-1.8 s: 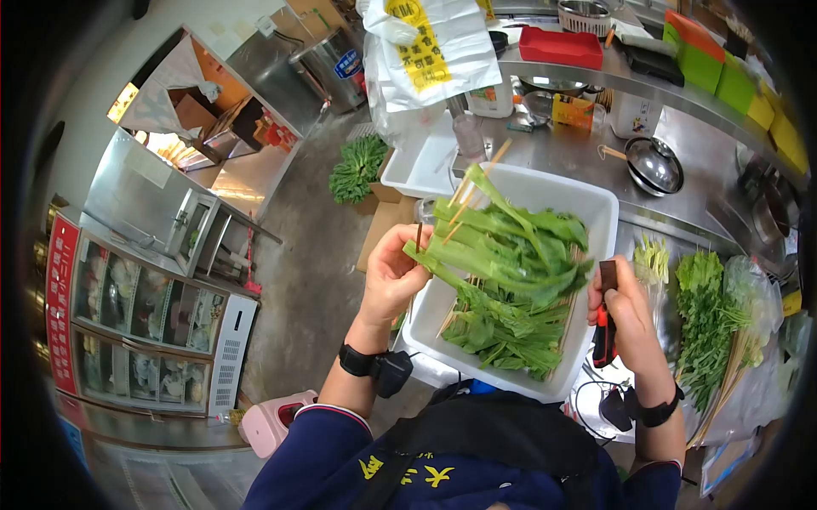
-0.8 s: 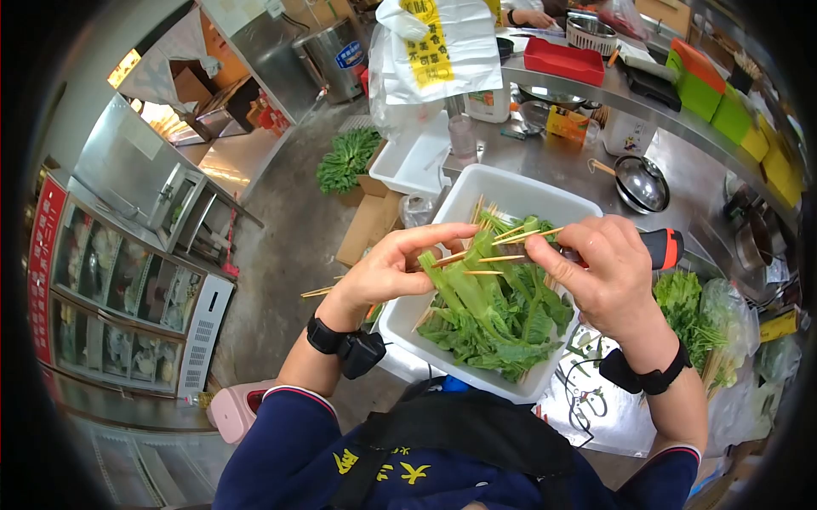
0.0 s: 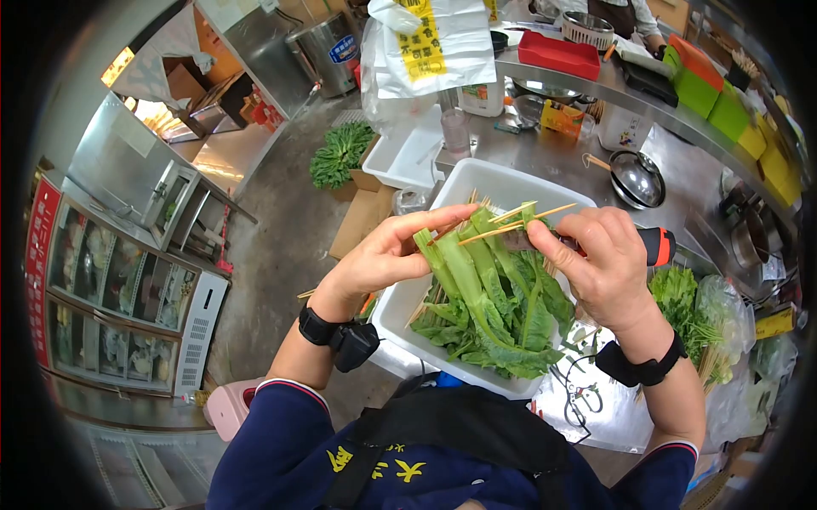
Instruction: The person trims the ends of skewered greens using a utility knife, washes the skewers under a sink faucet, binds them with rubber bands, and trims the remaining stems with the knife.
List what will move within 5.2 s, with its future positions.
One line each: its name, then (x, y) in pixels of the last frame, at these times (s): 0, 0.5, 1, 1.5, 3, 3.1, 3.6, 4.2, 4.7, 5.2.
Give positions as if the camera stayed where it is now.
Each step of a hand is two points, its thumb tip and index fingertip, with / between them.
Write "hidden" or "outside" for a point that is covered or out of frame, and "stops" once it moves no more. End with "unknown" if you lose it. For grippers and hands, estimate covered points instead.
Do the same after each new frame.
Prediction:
bunch of leafy greens on bamboo skewers: (475, 261) (473, 264) (476, 264) (480, 247) (469, 234) (469, 235) (467, 237) (463, 239) (436, 225) (391, 182)
red and black utility knife: (603, 246) (596, 238) (592, 241) hidden (500, 294) (498, 295) (506, 308) (503, 302) (613, 365) hidden
left hand: (439, 262)/(472, 206) (444, 267)/(482, 215) (447, 270)/(483, 211) (429, 271)/(463, 200) (453, 239)/(451, 232) (452, 242)/(450, 232) (455, 252)/(452, 239) (438, 241)/(452, 236) (431, 245)/(432, 217) (395, 188)/(385, 155)
right hand: (561, 256)/(539, 227) (554, 250)/(530, 226) (551, 249)/(529, 222) (612, 225)/(603, 193) (489, 268)/(489, 254) (488, 271)/(490, 261) (488, 278)/(490, 276) (491, 273)/(493, 269) (641, 315)/(637, 312) (546, 300)/(543, 283)

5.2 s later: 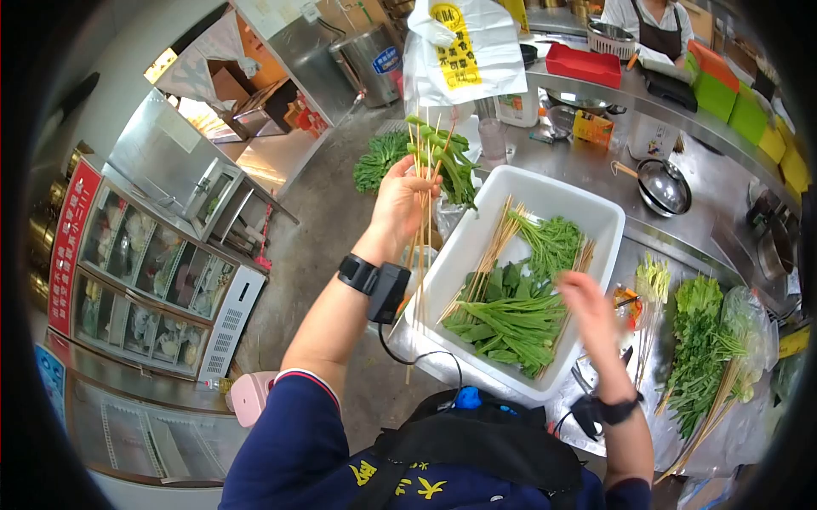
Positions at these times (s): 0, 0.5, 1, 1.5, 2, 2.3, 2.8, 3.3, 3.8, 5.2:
bunch of leafy greens on bamboo skewers: (429, 176) (399, 236) (248, 278) (196, 350) (210, 328) (212, 280) (193, 236) (185, 235) (194, 216) (190, 187)
left hand: (432, 180)/(424, 153) (354, 234)/(355, 210) (264, 352)/(272, 349) (187, 346)/(203, 325) (214, 329)/(222, 321) (214, 288)/(216, 287) (195, 235)/(199, 234) (187, 242)/(191, 240) (194, 222)/(198, 221) (190, 189)/(194, 190)
right hand: (566, 289)/(565, 274) (404, 262)/(395, 262) (268, 281)/(258, 287) (198, 351)/(193, 356) (208, 315)/(200, 322) (205, 273)/(202, 279) (200, 241)/(210, 243) (186, 227)/(187, 231) (195, 211)/(197, 215) (190, 187)/(191, 189)

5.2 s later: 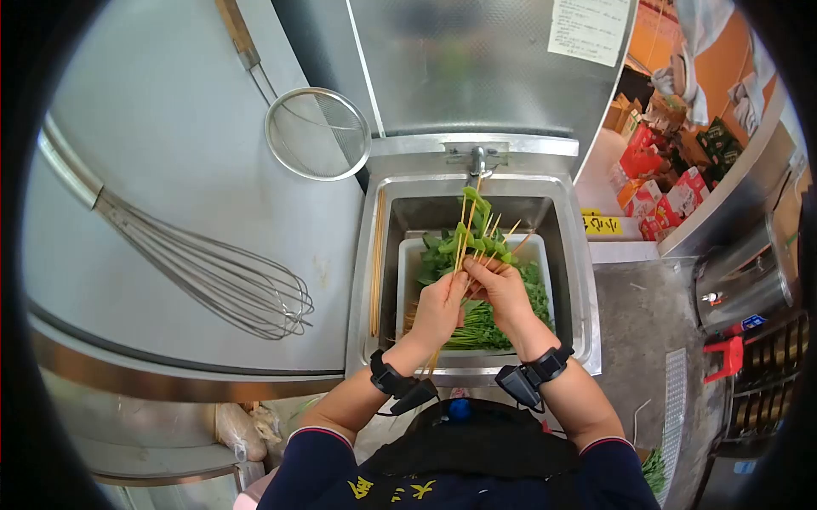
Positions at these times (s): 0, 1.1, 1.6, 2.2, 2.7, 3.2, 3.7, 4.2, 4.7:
bunch of leafy greens on bamboo skewers: (472, 249) (482, 232) (554, 248) (513, 243) (511, 243) (509, 245) (500, 243) (477, 245) (472, 243)
left hand: (462, 272)/(473, 281) (450, 237)/(459, 250) (416, 218)/(431, 220) (509, 270)/(513, 269) (479, 248)/(488, 253) (484, 235)/(493, 244) (506, 246)/(513, 250) (476, 266)/(488, 272) (478, 266)/(489, 277)
right hand: (471, 258)/(466, 262) (488, 208)/(479, 210) (567, 217)/(562, 222) (520, 219)/(510, 225) (513, 215)/(506, 217) (507, 221)/(501, 224) (496, 229)/(483, 238) (493, 219)/(475, 230) (491, 223)/(473, 233)

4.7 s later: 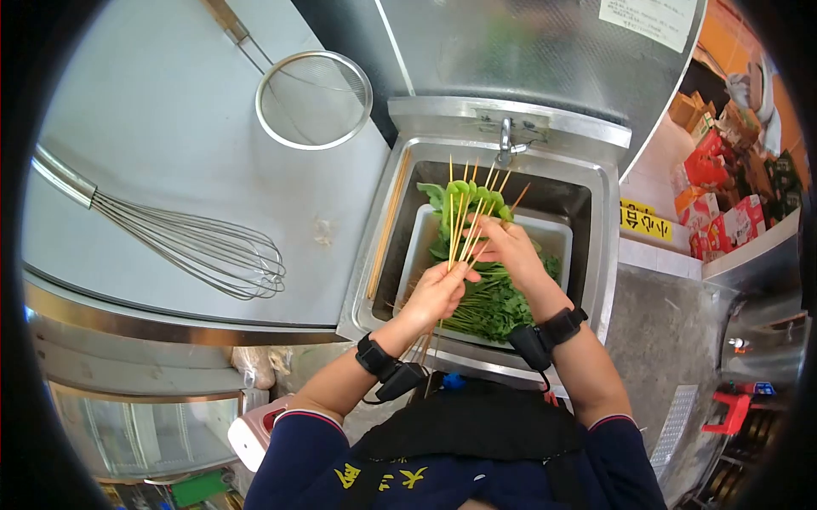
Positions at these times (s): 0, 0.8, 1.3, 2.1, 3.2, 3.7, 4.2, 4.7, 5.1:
bunch of leafy greens on bamboo skewers: (465, 232) (487, 239) (463, 228) (499, 205) (488, 231) (503, 218) (518, 213) (505, 210) (522, 207)
left hand: (463, 260)/(476, 273) (449, 312)/(455, 319) (437, 289)/(452, 308) (481, 251)/(495, 269) (491, 299)/(504, 314) (481, 278)/(499, 289) (523, 196)/(535, 205) (515, 194)/(521, 204) (528, 190)/(537, 196)
right hand: (489, 213)/(473, 218) (486, 214)/(473, 219) (540, 181)/(543, 180) (507, 212)/(498, 219) (497, 211)/(487, 215) (511, 226)/(504, 228) (535, 230)/(519, 241) (523, 221)/(505, 231) (544, 249)/(530, 256)

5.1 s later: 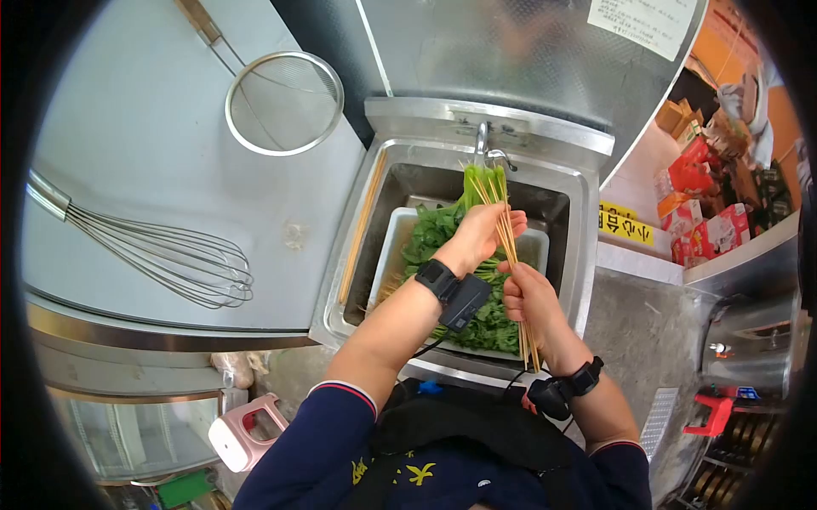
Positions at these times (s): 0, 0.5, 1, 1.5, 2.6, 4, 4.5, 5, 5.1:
bunch of leafy greens on bamboo skewers: (495, 217) (480, 216) (505, 223) (479, 215) (495, 218) (453, 218) (471, 220) (472, 201) (466, 198)
left hand: (502, 198)/(512, 204) (493, 212)/(503, 218) (508, 218)/(526, 228) (477, 208)/(501, 217) (500, 215)/(517, 234) (450, 239)/(454, 257) (464, 243)/(467, 263) (464, 229)/(470, 249) (460, 228)/(466, 247)
right hand: (516, 262)/(501, 268) (498, 264)/(484, 268) (516, 274)/(507, 285) (500, 267)/(490, 280) (499, 282)/(490, 298) (717, 189)/(708, 186) (770, 160)/(770, 142) (541, 166)/(537, 164) (534, 165)/(530, 163)

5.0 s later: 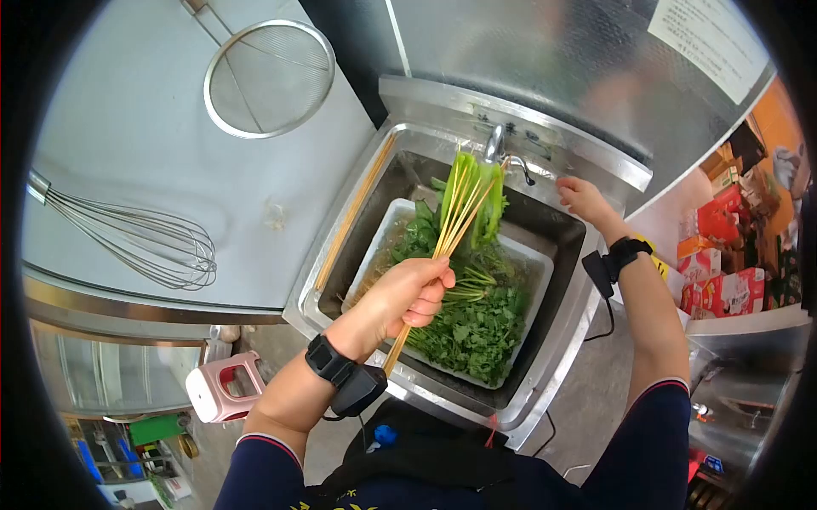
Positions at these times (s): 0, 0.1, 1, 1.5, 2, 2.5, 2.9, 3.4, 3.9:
bunch of leafy greens on bamboo skewers: (460, 223) (453, 217) (450, 248) (431, 273) (209, 499) outside outside hidden hidden
left hand: (443, 254)/(444, 280) (439, 252)/(440, 277) (490, 288)/(508, 301) (382, 431)/(399, 431) (216, 509)/(226, 504) outside outside outside unknown
right hand: (562, 186)/(558, 182) (555, 184)/(551, 180) (514, 361)/(497, 369) (529, 416)/(540, 385) outside/(232, 504) outside outside outside outside

